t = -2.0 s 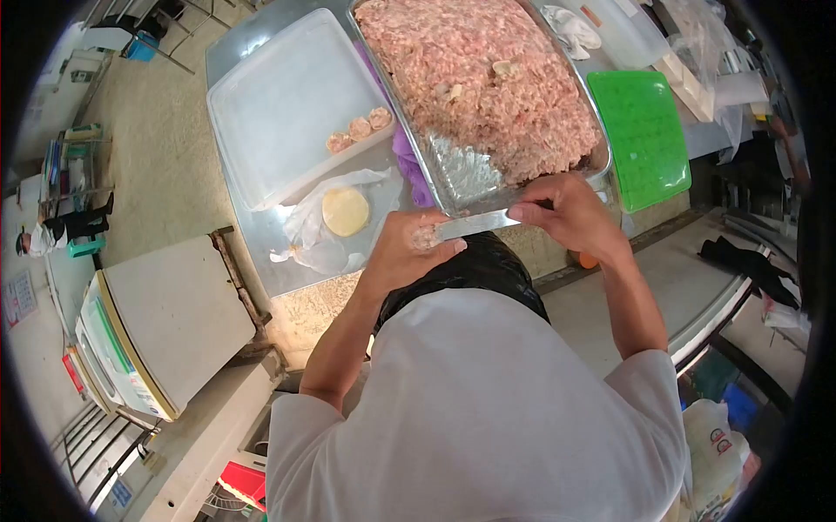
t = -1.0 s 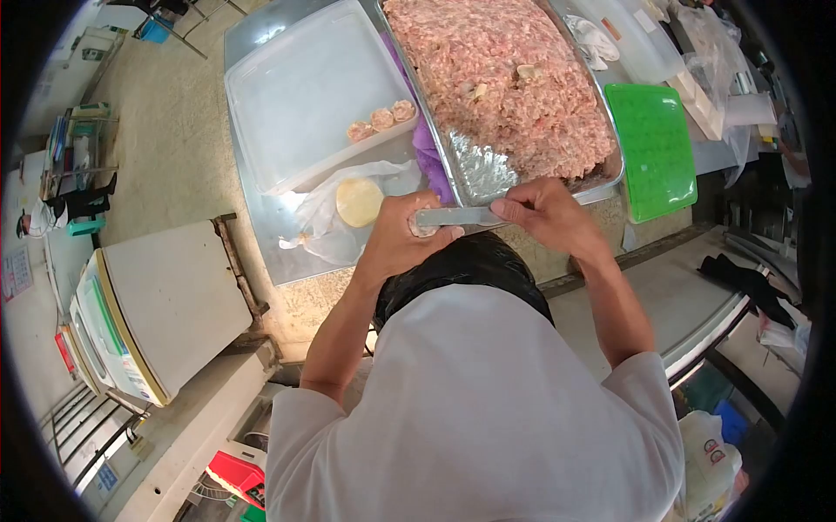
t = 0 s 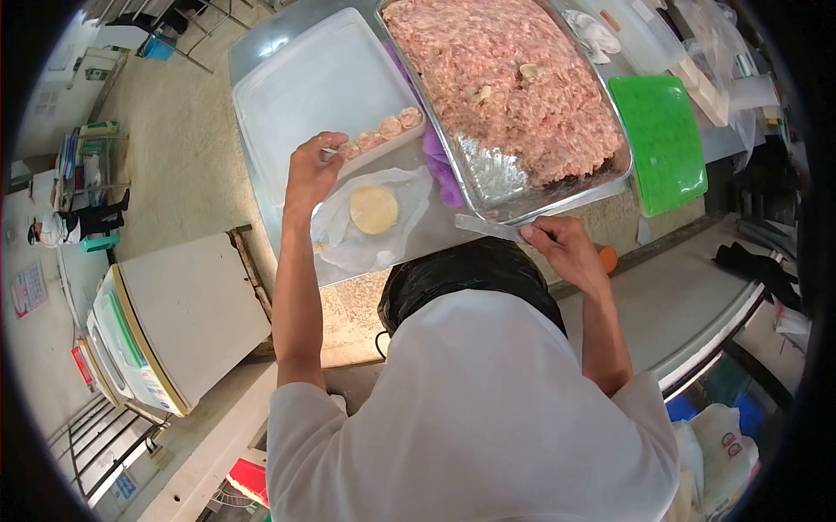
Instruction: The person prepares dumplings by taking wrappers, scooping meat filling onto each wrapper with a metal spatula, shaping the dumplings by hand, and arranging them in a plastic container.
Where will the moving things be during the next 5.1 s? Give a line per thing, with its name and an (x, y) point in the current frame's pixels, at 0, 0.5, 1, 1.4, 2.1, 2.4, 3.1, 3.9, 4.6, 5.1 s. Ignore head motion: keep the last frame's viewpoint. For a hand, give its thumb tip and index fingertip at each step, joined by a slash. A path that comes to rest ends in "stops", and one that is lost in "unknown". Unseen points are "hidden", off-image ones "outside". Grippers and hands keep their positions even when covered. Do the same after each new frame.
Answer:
metal spatula: (499, 230) (499, 212) (420, 227) (462, 214) (540, 190) (522, 205) (472, 191) (485, 147) (457, 199) (499, 146)
dumpling wrapper with meat filling: (374, 209) (374, 209) (374, 209) (306, 210) (388, 219) (390, 219) (434, 170) (400, 189) (416, 180) (374, 188)
left hand: (337, 157)/(342, 138) (383, 208)/(379, 202) (369, 210)/(367, 207) (286, 205)/(294, 191) (376, 208)/(386, 187) (374, 210)/(383, 190) (391, 160)/(416, 146) (361, 178)/(383, 162) (376, 162)/(394, 154) (332, 176)/(358, 159)
right hand: (525, 231)/(534, 243) (518, 233)/(519, 224) (441, 239)/(435, 236) (522, 239)/(505, 218) (574, 197)/(559, 194) (544, 208)/(537, 205) (520, 220)/(501, 199) (512, 172)/(502, 161) (500, 226)/(484, 196) (534, 168)/(519, 158)

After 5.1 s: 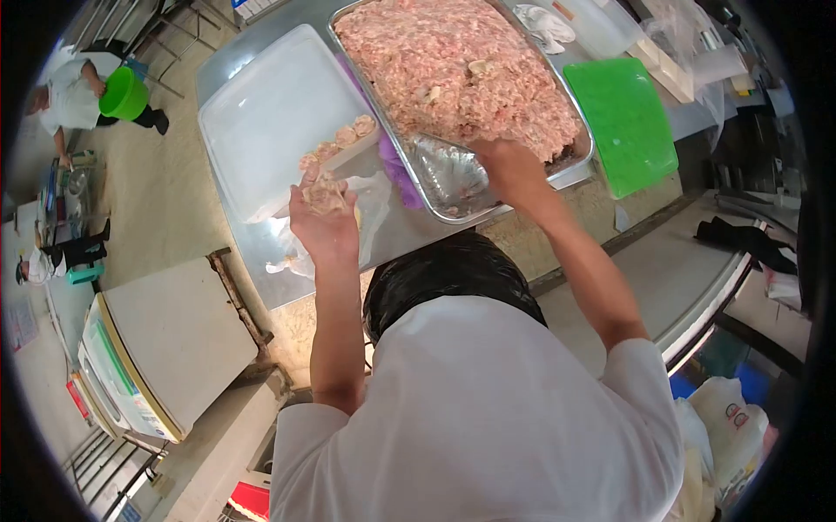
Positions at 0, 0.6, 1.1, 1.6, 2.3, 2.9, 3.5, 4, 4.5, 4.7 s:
metal spatula: (452, 144) (447, 177) (440, 192) (466, 225) (435, 144) (459, 209) (453, 225) (458, 216) (455, 223) (447, 222)
dumpling wrapper with meat filling: (324, 194) (359, 192) (378, 189) (408, 245) (383, 239) (411, 228) (401, 243) (403, 237) (401, 245) (390, 242)
left hand: (291, 188)/(314, 170) (323, 184)/(348, 172) (334, 179)/(351, 167) (445, 267)/(429, 251) (416, 247)/(401, 244) (446, 248)/(433, 212) (433, 254)/(417, 243) (440, 255)/(429, 227) (433, 252)/(417, 247) (432, 250)/(416, 229)
right hand: (488, 161)/(473, 153) (479, 193)/(467, 192) (474, 205)/(466, 190) (494, 215)/(506, 211) (467, 162)/(459, 157) (489, 201)/(494, 204) (485, 214)/(497, 214) (486, 204)/(497, 209) (480, 211)/(493, 213) (478, 207)/(495, 211)

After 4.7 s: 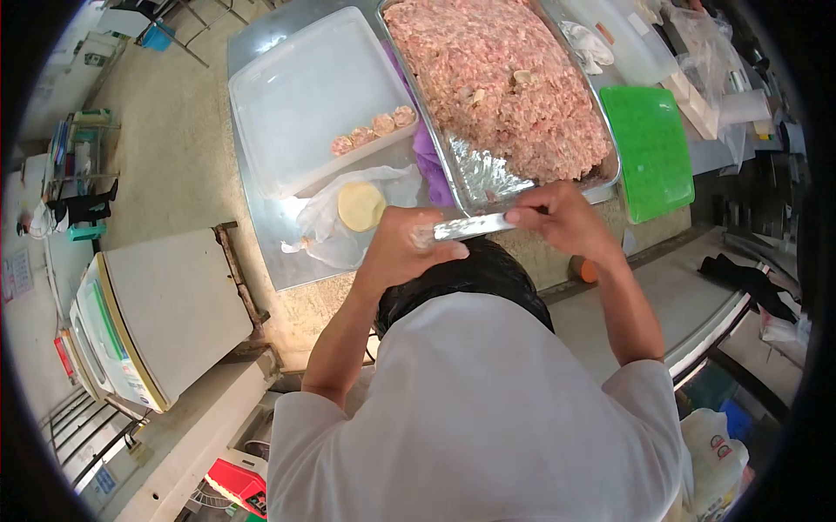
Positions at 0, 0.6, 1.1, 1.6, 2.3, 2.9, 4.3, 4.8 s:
metal spatula: (481, 224) (472, 209) (462, 228) (477, 228) hidden hidden hidden (517, 166)
dumpling wrapper with meat filling: (423, 236) (399, 213) (320, 153) stops
dumpling wrapper with meat filling: (361, 205) (361, 205) (361, 205) (361, 205) (361, 205) (352, 216) (389, 170) (384, 193)
left hand: (464, 250)/(450, 227) (418, 238)/(419, 203) (311, 165)/(319, 139) (310, 158)/(318, 141) (346, 196)/(346, 193) (336, 205)/(348, 189) (367, 155)/(379, 143) (362, 176)/(377, 166)
right hand: (514, 214)/(527, 220) (499, 200)/(518, 214) (488, 224)/(499, 240) (501, 228)/(516, 246) (555, 190)/(545, 166) (552, 189)/(545, 179) (550, 197)/(534, 173) (542, 177)/(522, 165)

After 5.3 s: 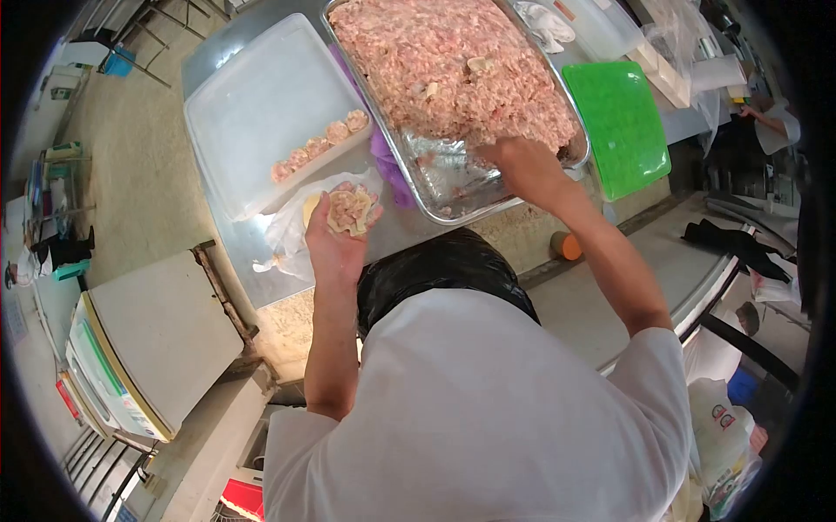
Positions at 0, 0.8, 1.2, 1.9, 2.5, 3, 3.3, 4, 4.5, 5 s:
metal spatula: (473, 155) (482, 186) (463, 175) (414, 202) (440, 205) (456, 216) (475, 169) (463, 204) (444, 219) (455, 202)
dumpling wrapper with meat filling: (349, 210) (352, 210) (351, 215) (365, 184) (387, 220) (399, 245) (374, 232) (391, 224) (391, 238) (389, 235)
left hand: (319, 195)/(346, 185) (327, 195)/(349, 185) (322, 202)/(345, 189) (326, 175)/(347, 159) (384, 213)/(390, 191) (438, 261)/(429, 241) (414, 239)/(397, 238) (432, 251)/(412, 204) (433, 244)/(415, 236) (422, 251)/(410, 218)
right hand: (501, 168)/(489, 163) (510, 177)/(509, 174) (490, 173)/(492, 171) (450, 222)/(434, 199) (474, 203)/(466, 191) (486, 209)/(493, 205) (504, 176)/(501, 164) (498, 206)/(511, 216) (480, 209)/(484, 208) (490, 193)/(506, 200)

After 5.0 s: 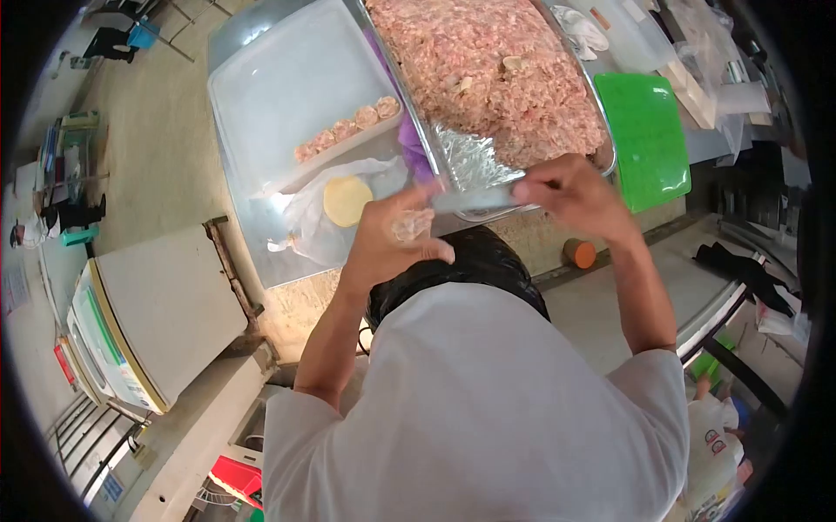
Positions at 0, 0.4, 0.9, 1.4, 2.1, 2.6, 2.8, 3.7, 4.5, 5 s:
metal spatula: (483, 198) (463, 220) (444, 220) (431, 203) (444, 213) (456, 219) (460, 216) (416, 217) (550, 164) (614, 142)
dumpling wrapper with meat filling: (411, 226) (406, 232) (407, 232) (386, 226) (280, 161) (287, 161) stops
dumpling wrapper with meat filling: (346, 200) (346, 200) (346, 200) (346, 200) (346, 200) (346, 200) (346, 200) (350, 201) (308, 194) (333, 195)
left hand: (445, 245)/(435, 211) (447, 243)/(432, 225) (444, 245)/(427, 228) (420, 242)/(404, 222) (273, 172)/(277, 141) (274, 168)/(284, 146) (273, 168)/(275, 142) (352, 202)/(344, 194) (298, 199)/(288, 186) (315, 189)/(316, 169)
right hand: (519, 194)/(533, 202) (498, 208)/(512, 213) (477, 206)/(495, 211) (457, 191)/(487, 200) (468, 207)/(485, 223) (482, 217)/(500, 234) (485, 217)/(495, 227) (442, 238)/(443, 240) (604, 197)/(592, 179) (637, 173)/(628, 159)

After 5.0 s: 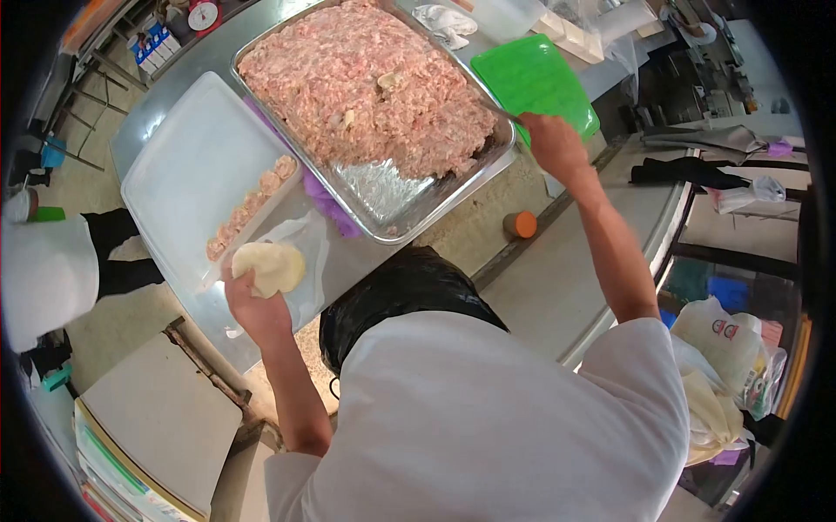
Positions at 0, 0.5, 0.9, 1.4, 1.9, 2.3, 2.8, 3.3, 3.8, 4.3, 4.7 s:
metal spatula: (506, 115) (459, 169) (471, 134) (416, 179) (471, 123) (473, 133) (455, 136) (402, 192) (395, 210) (452, 148) (450, 146)
dumpling wrapper with meat filling: (264, 268) (317, 228) (320, 233) (372, 166) (334, 184) (332, 202) (330, 207) (338, 200) (316, 209) (301, 222) (305, 220)
left hand: (246, 268)/(241, 249) (301, 228)/(314, 204) (303, 227)/(308, 201) (335, 158)/(356, 137) (298, 176)/(320, 154) (293, 191)/(316, 173) (291, 199)/(322, 181) (297, 194)/(326, 170) (274, 204)/(299, 190) (263, 222)/(275, 203) (270, 218)/(287, 201)
right hand: (537, 134)/(524, 125) (491, 168)/(477, 165) (496, 150)/(484, 141) (440, 202)/(427, 179) (509, 147)/(490, 137) (501, 145)/(494, 142) (483, 151)/(474, 144) (441, 203)/(427, 190) (438, 219)/(418, 202) (480, 156)/(478, 156) (479, 156)/(476, 157)

